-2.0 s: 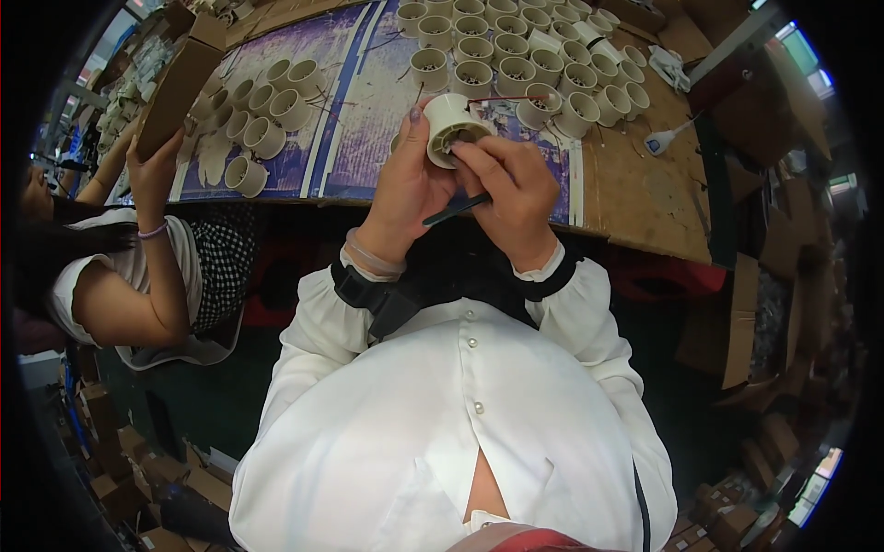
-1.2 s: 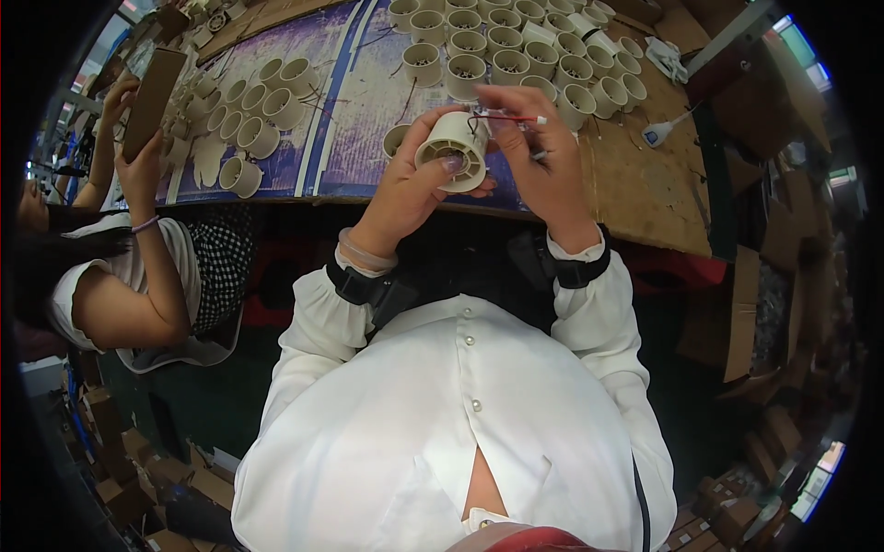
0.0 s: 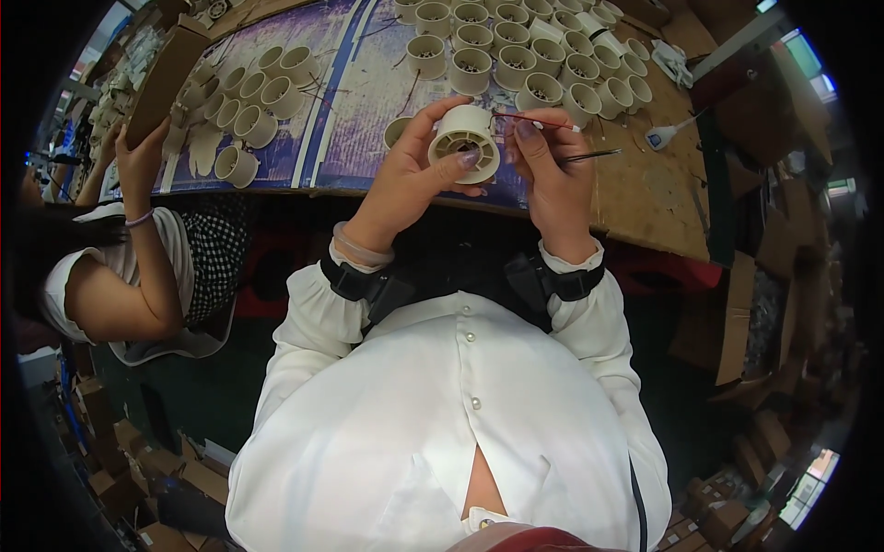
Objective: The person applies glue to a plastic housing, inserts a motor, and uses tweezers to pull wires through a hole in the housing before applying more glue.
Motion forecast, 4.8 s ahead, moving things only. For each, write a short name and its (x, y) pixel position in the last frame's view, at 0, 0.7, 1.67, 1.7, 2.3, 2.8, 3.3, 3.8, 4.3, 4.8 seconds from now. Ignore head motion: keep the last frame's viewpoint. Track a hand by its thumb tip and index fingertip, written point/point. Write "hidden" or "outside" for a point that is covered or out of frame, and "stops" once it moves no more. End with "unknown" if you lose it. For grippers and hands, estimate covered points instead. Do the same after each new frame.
cream plastic motor housing with wires: (464, 144) (468, 151) (463, 150) (465, 148) (453, 147) (462, 143) (470, 141) (466, 141) (479, 157) (474, 159)
dark green tweezers: (580, 157) (583, 163) (601, 192) (602, 192) (576, 200) (592, 193) (574, 190) (559, 180) (574, 161) (568, 161)
left hand: (469, 154)/(466, 104) (473, 173)/(468, 106) (462, 162)/(457, 102) (463, 161)/(457, 102) (455, 163)/(453, 105) (468, 166)/(456, 97) (479, 167)/(459, 101) (418, 110)/(494, 134) (477, 180)/(476, 117) (470, 177)/(469, 124)
right hand: (523, 126)/(518, 116) (512, 134)/(499, 119) (545, 135)/(514, 139) (543, 137)/(512, 139) (499, 165)/(504, 140) (517, 158)/(512, 136) (511, 148)/(507, 140) (514, 136)/(505, 131) (526, 137)/(510, 134) (515, 137)/(503, 134)

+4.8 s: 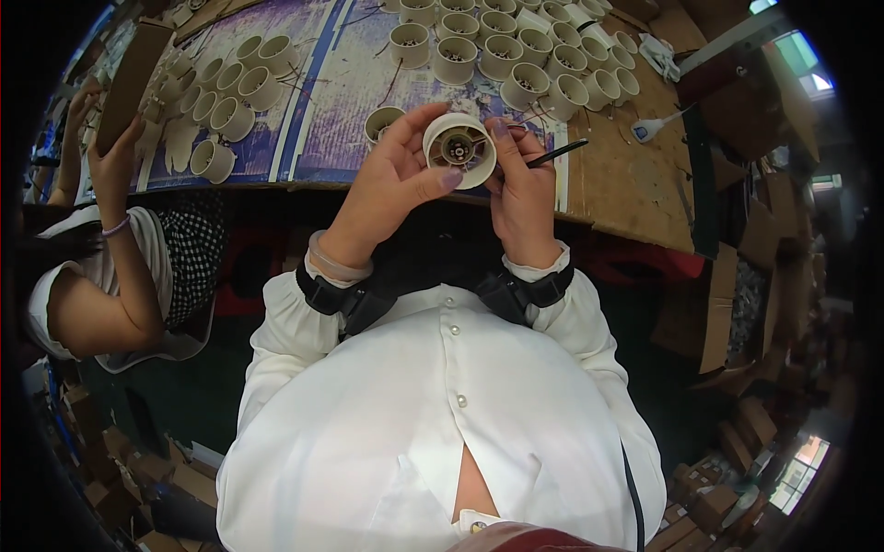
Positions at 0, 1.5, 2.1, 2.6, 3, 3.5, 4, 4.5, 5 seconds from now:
cream plastic motor housing with wires: (459, 150) (415, 173) (428, 166) (434, 174) (436, 179) (439, 179) (438, 182) stops
dark green tweezers: (555, 153) (523, 143) (620, 144) (531, 159) (520, 157) (525, 160) (524, 160) (519, 169) (523, 171)
left hand: (455, 169)/(454, 114) (460, 213)/(439, 134) (458, 198)/(441, 138) (464, 212)/(449, 147) stops
right hand: (501, 128)/(488, 125) (470, 146)/(459, 149) (607, 148)/(587, 123) (502, 159)/(507, 142) (484, 162)/(488, 149) (490, 164)/(494, 151) (484, 167)/(495, 152) (464, 182)/(484, 167) (480, 173)/(492, 162)

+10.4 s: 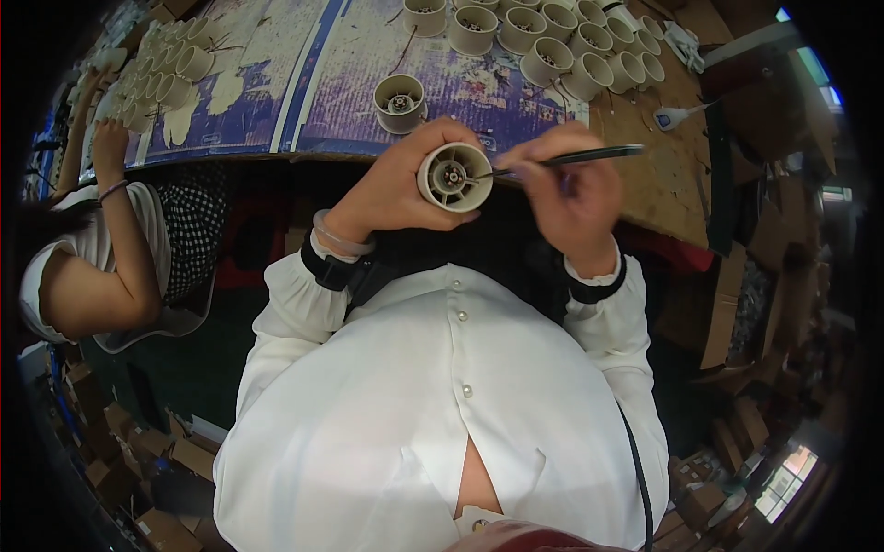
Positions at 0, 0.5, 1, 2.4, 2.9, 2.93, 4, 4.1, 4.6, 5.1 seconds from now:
cream plastic motor housing with wires: (454, 177) (407, 139) (373, 102) hidden (359, 99) stops
dark green tweezers: (564, 160) (529, 39) outside (547, 48) (526, 91) (523, 95) (553, 118) (550, 103) (568, 131) (547, 144)
cream plastic motor housing with wires: (425, 14) (425, 14) (425, 1) (412, 81) (430, 94) (431, 96) (431, 94) (433, 92) (429, 97) (433, 101)
left hand: (468, 218)/(475, 154) (428, 169)/(413, 111) (393, 131)/(365, 71) (376, 55)/(444, 59) (395, 72)/(439, 70) (397, 73)/(439, 70) (407, 87)/(442, 60) (410, 93)/(440, 62) (458, 123)/(433, 53) (460, 136)/(438, 63)
right hand: (524, 163)/(536, 149) (522, 44)/(517, 44) (420, 15)/(428, 17) (539, 71)/(512, 73) (489, 113)/(490, 96) (485, 114)/(487, 96) (499, 118)/(494, 110) (501, 110)/(496, 102) (494, 130)/(507, 122) (486, 137)/(501, 126)

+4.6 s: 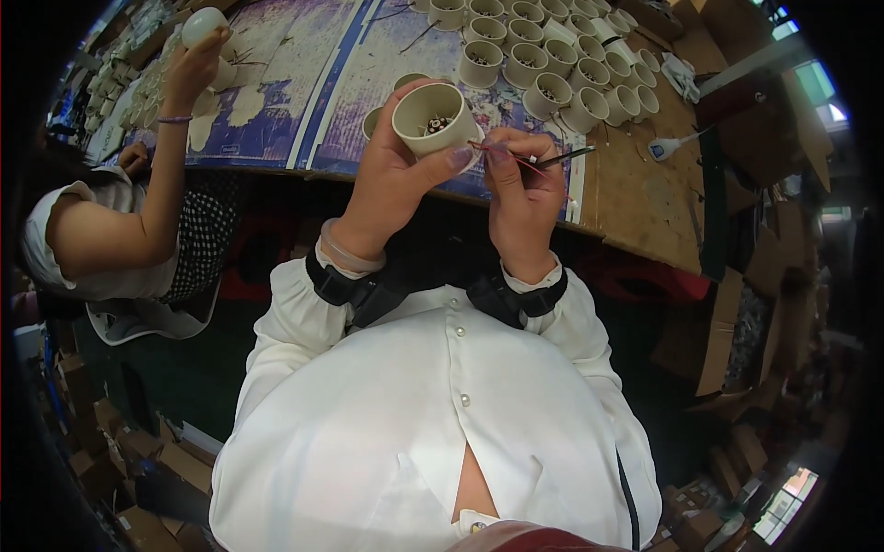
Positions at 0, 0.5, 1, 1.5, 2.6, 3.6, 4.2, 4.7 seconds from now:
dark green tweezers: (559, 159) (541, 171) (534, 187) (518, 223) (556, 164) (565, 150) (539, 137) (536, 138)
cream plastic motor housing with wires: (435, 124) (438, 129) (438, 135) (421, 126) (419, 138) (439, 151) (446, 156) (449, 157)
left hand: (461, 149)/(440, 85) (462, 162)/(445, 95) (456, 155)/(445, 96) (448, 140)/(439, 97) (449, 151)/(412, 100) (461, 174)/(439, 116) (467, 180)/(448, 119) (466, 180)/(450, 121)
right hand: (492, 157)/(505, 150) (485, 164)/(499, 154) (477, 163)/(487, 159) (464, 175)/(473, 166) (522, 165)/(526, 147) (519, 154)/(526, 142) (495, 147)/(499, 134) (493, 145)/(499, 133)

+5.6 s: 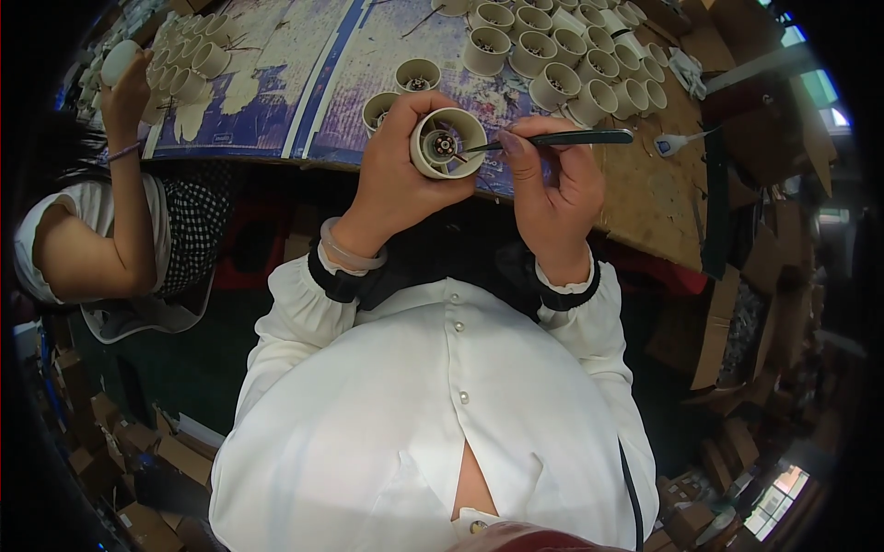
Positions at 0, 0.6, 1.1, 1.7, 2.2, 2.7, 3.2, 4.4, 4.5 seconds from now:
dark green tweezers: (552, 139) (537, 138) (517, 154) (501, 169) (572, 133) (646, 184) (549, 142) stops
cream plastic motor housing with wires: (449, 146) (446, 145) (404, 112) (395, 116) (423, 139) (441, 146) stops
right hand: (504, 140)/(512, 127) (498, 138)/(505, 127) (497, 160)/(502, 146) (462, 179)/(469, 174) (551, 145)/(540, 137) (617, 175)/(628, 163) (506, 146)/(517, 137) (500, 141)/(513, 130) (501, 138)/(514, 128)

